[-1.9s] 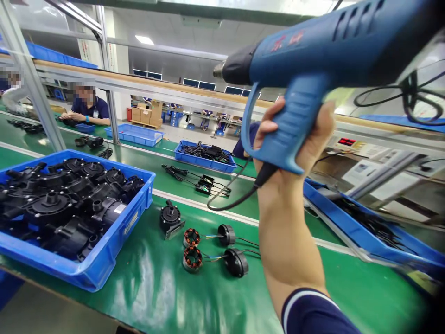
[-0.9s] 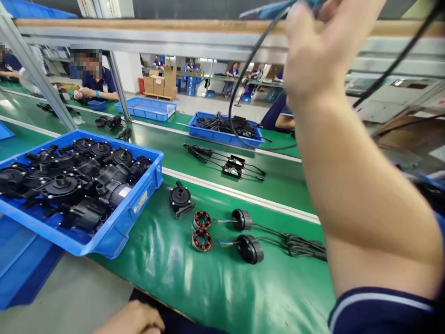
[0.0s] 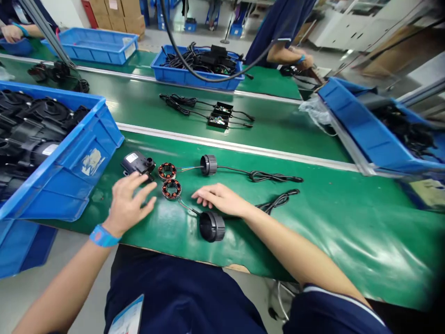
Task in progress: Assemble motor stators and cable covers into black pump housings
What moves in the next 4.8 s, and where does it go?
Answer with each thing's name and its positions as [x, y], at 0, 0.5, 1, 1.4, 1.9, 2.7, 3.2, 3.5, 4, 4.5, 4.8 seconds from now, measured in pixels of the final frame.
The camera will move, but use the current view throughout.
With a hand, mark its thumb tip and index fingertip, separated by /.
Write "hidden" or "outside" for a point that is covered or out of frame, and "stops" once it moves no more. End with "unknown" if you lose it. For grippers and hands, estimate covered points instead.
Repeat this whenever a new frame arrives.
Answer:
black pump housing: [137, 166] [137, 166] [144, 183] [152, 203] [157, 201] [148, 213] [146, 217] [145, 219] [155, 216] [154, 220] [145, 222]
copper stator with wired black cover: [211, 226] [211, 226] [209, 233] [163, 236] [171, 234] [165, 270] [150, 252] [155, 224] [176, 198] [156, 199] [144, 207]
left hand: [155, 196]/[159, 184] [153, 188]/[150, 178] unknown
right hand: [198, 192]/[193, 201] [190, 192]/[187, 190] [180, 203]/[181, 196] [167, 227]/[166, 185] [159, 213]/[165, 181] [149, 246]/[152, 205] [199, 285]/[171, 215] [164, 289]/[190, 197] [166, 207]/[186, 168] [155, 216]/[148, 176] [150, 230]/[135, 188]

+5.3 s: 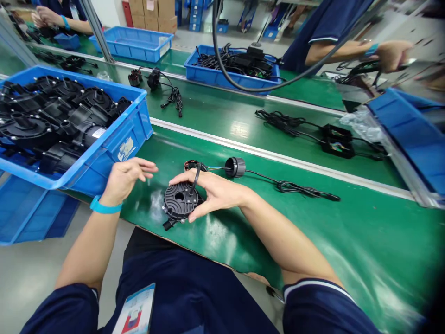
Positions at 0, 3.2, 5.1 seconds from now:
pair of stators with wired black covers: [153, 79] [153, 79] [217, 88]
left hand: [150, 180]/[155, 181] [221, 222]/[226, 206] [175, 204]/[173, 190]

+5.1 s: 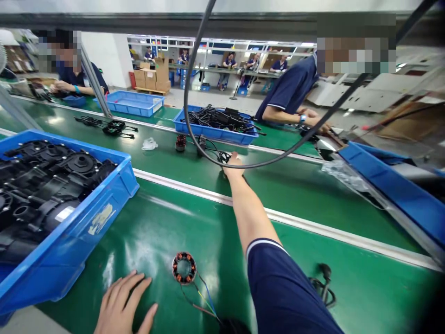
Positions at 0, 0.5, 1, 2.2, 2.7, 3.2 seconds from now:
copper stator with wired black cover: [233, 328] [233, 328] [233, 328] [233, 328] [233, 328] outside
pair of stators with wired black covers: [200, 147] [213, 154] [260, 195] [212, 229] [228, 266] [228, 266]
black pump housing: hidden hidden hidden hidden [46, 220] outside
left hand: [150, 304]/[148, 280] [149, 311]/[147, 287] [151, 316]/[150, 289] [23, 291]/[35, 273] [59, 225]/[67, 190] [71, 304]/outside
right hand: [223, 161]/[234, 153] [259, 160]/[256, 138] [301, 212]/[316, 186] [190, 252]/[182, 222] [194, 294]/[183, 279] [193, 330]/[190, 322]

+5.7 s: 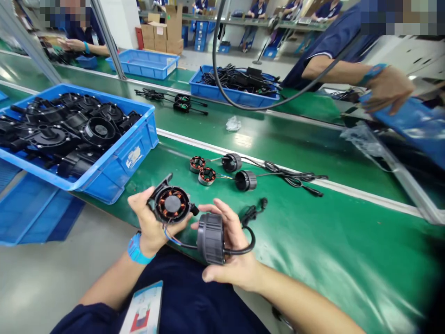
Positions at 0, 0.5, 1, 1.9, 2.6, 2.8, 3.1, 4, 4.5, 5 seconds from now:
copper stator with wired black cover: [211, 238] [221, 192] [203, 191] [185, 199] [180, 215] [183, 217] [191, 213] outside [444, 228] outside
black pump housing: [172, 204] [182, 211] [183, 214] [177, 212] [195, 217] [197, 218] [198, 219] outside outside outside
left hand: [189, 213]/[153, 188] [190, 220]/[179, 218] [187, 227]/[180, 224] [167, 216]/[169, 208] [186, 224]/[196, 202] [188, 224]/[196, 204] [197, 239]/[207, 199] [216, 250]/[224, 232] stops
right hand: [207, 283]/[216, 201] [209, 211]/[225, 174] [199, 210]/[203, 173] [188, 228]/[175, 186] [189, 234]/[189, 184] [189, 235]/[192, 181] [188, 235]/[194, 178] outside outside outside

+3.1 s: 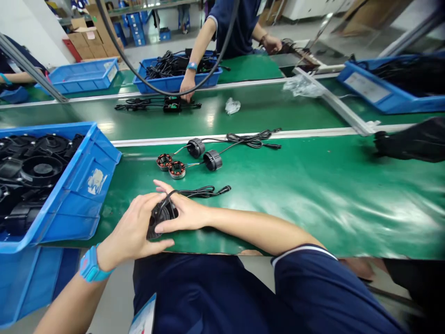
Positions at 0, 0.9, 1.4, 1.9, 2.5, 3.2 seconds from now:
copper stator with wired black cover: [162, 215] [385, 136] [377, 137] [428, 134] hidden hidden
black pump housing: [167, 219] outside outside outside [431, 116] [431, 116]
left hand: [171, 239]/[165, 198] [203, 237]/[204, 217] [202, 237]/[203, 218] [199, 238]/[201, 218] [200, 238]/[196, 216] [199, 239]/[196, 217]
right hand: [158, 240]/[154, 181] [422, 125]/[439, 132] [408, 127]/[437, 136] [409, 132]/[442, 118] outside unknown

